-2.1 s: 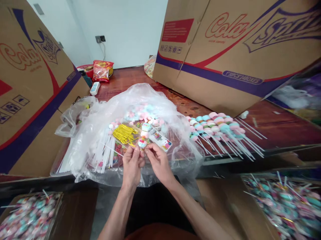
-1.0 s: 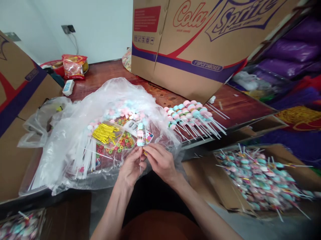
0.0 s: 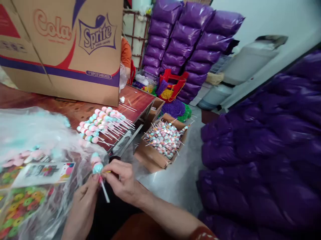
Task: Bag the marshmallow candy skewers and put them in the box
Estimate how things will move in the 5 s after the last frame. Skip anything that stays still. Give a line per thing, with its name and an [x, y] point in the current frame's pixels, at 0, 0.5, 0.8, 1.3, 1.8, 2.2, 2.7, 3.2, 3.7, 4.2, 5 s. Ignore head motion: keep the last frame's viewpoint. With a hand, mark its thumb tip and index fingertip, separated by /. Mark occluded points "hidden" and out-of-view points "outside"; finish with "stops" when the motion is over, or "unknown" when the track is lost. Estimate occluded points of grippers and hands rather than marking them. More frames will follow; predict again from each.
bagged marshmallow skewer: [97, 167] [162, 126] stops
pastel marshmallow skewer with blue base: hidden hidden hidden hidden hidden hidden [95, 132] [76, 159] [81, 175] [76, 182] [66, 186]
clear printed candy bag: hidden [39, 173] [51, 170] [41, 177] [40, 180] [39, 176] [41, 173] [39, 175] [39, 182] [46, 183] [42, 182]
left hand: [98, 175]/[102, 176] [71, 164]/[70, 162] [54, 171]/[56, 173] [56, 186]/[56, 192] [49, 186]/[54, 190] [42, 183]/[44, 192] [37, 183]/[39, 187] [36, 187]/[38, 190] [34, 189]/[41, 189] [43, 189]/[52, 189] [45, 186]/[55, 181]

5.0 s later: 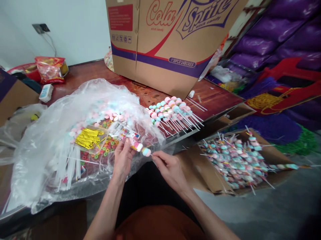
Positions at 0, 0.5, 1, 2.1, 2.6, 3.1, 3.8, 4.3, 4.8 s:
pastel marshmallow skewer with blue base: [139, 147] [136, 145] [134, 146] [131, 146] [131, 140] [127, 137] [115, 143] [73, 157] [52, 161]
clear printed candy bag: [127, 136] [127, 135] [127, 137] [124, 139] [128, 137] [126, 135] [115, 142] [71, 156] [51, 160]
left hand: [130, 139]/[132, 140] [138, 142]/[139, 142] [130, 137]/[133, 138] [128, 139]/[132, 140] [136, 144]/[140, 143] [137, 146]/[142, 145] [125, 147]/[131, 147] [81, 165]/[91, 159] [63, 170]/[67, 175]
right hand: [153, 155]/[150, 161] [148, 153]/[147, 161] [146, 156]/[144, 162] [143, 157]/[139, 160] [142, 151]/[139, 154] [140, 158]/[143, 169] [132, 160]/[132, 168] [94, 163]/[98, 175] [96, 147]/[96, 146]

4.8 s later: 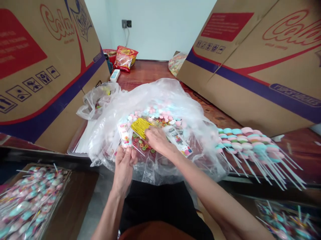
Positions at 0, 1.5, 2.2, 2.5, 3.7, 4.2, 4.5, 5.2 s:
pastel marshmallow skewer with blue base: [125, 135] [176, 140] [187, 145] [188, 141] outside hidden hidden hidden
clear printed candy bag: [124, 133] [177, 139] [187, 144] [189, 140] outside hidden hidden hidden
clear printed candy bag: hidden hidden hidden hidden hidden [189, 145] [193, 140] [197, 148]
gold twist tie: hidden [167, 151] [180, 158] [186, 159] hidden hidden hidden hidden
left hand: [133, 148]/[130, 153] [173, 151]/[167, 155] [185, 161]/[178, 159] [193, 161]/[180, 158] unknown
right hand: [147, 138]/[146, 137] [173, 153]/[172, 158] [185, 159]/[184, 165] [194, 166]/[184, 160] outside [270, 209]/[261, 206] [227, 178]/[223, 169] [214, 164]/[214, 175]

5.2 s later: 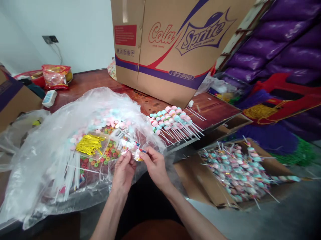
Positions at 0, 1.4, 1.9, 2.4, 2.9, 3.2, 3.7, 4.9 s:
pastel marshmallow skewer with blue tip: hidden [155, 138] [151, 151] [150, 158] [147, 155] [147, 156] [145, 156] [140, 157]
clear printed candy bag: [127, 145] [126, 138] [127, 141] stops
left hand: [133, 152]/[130, 153] [123, 142]/[122, 147] [125, 146]/[124, 150] [124, 148]/[124, 151] [128, 148]/[128, 149] [128, 147]/[128, 149] [125, 149]/[125, 149] [132, 149]/[133, 148]
right hand: [140, 152]/[144, 161] [175, 147]/[171, 149] [179, 160]/[173, 161] [175, 162]/[171, 165] [169, 164]/[165, 165] [169, 165]/[166, 166] [165, 166]/[161, 167] [156, 170]/[153, 174]

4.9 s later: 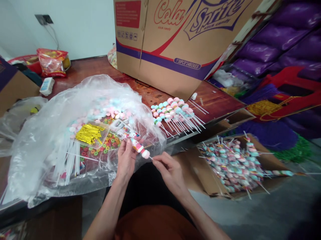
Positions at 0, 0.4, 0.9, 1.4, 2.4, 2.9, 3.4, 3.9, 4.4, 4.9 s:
pastel marshmallow skewer with blue tip: [139, 147] [138, 144] [135, 144] [133, 142] [92, 146] [60, 157] [62, 146] [66, 143] [76, 141] [100, 137]
clear printed candy bag: [125, 133] [127, 133] [126, 133] [127, 134] [89, 144] [58, 155] [61, 144] [64, 141] [76, 140] [100, 134]
gold twist tie: hidden hidden hidden hidden hidden hidden hidden [92, 131] [86, 153] [99, 150]
left hand: [131, 139]/[133, 138] [133, 138]/[135, 139] [134, 139]/[138, 141] [135, 142]/[139, 142] [101, 157]/[109, 151] [69, 163]/[73, 166] [70, 155]/[76, 160] [71, 154]/[73, 155] [79, 153]/[78, 155] [98, 150]/[99, 153]
right hand: [155, 160]/[151, 163] [154, 160]/[147, 161] [150, 157]/[144, 159] [145, 162]/[145, 170] [106, 159]/[114, 169] [92, 136]/[93, 136] [95, 132]/[94, 133] [95, 132]/[92, 132] [95, 151]/[95, 155] [105, 150]/[108, 153]

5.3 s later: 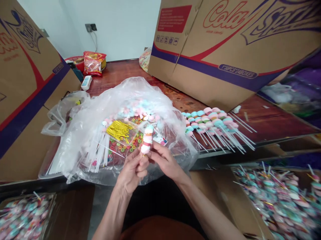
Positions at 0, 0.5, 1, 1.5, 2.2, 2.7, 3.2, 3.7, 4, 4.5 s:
pastel marshmallow skewer with blue tip: [147, 139] [157, 138] [157, 137] [164, 137] [177, 148] [277, 169] hidden hidden hidden hidden
clear printed candy bag: [148, 137] [158, 136] [158, 135] [165, 135] [176, 146] [278, 167] hidden hidden hidden hidden
gold twist tie: [144, 155] [153, 153] [157, 152] hidden hidden hidden hidden hidden hidden hidden
left hand: [146, 152]/[143, 154] [155, 153]/[152, 154] [160, 154]/[154, 155] [165, 153]/[162, 154] [189, 167]/[182, 163] [176, 146]/[175, 142] [160, 136]/[157, 138] [171, 147]/[167, 147] [171, 143]/[166, 146] [168, 137]/[158, 143]
right hand: [146, 151]/[145, 154] [155, 151]/[156, 155] [162, 157]/[156, 153] [169, 156]/[163, 156] [193, 168]/[190, 171] [273, 190]/[262, 193] [191, 157]/[189, 152] [176, 148]/[179, 156] [184, 146]/[189, 160] [220, 124]/[220, 128]

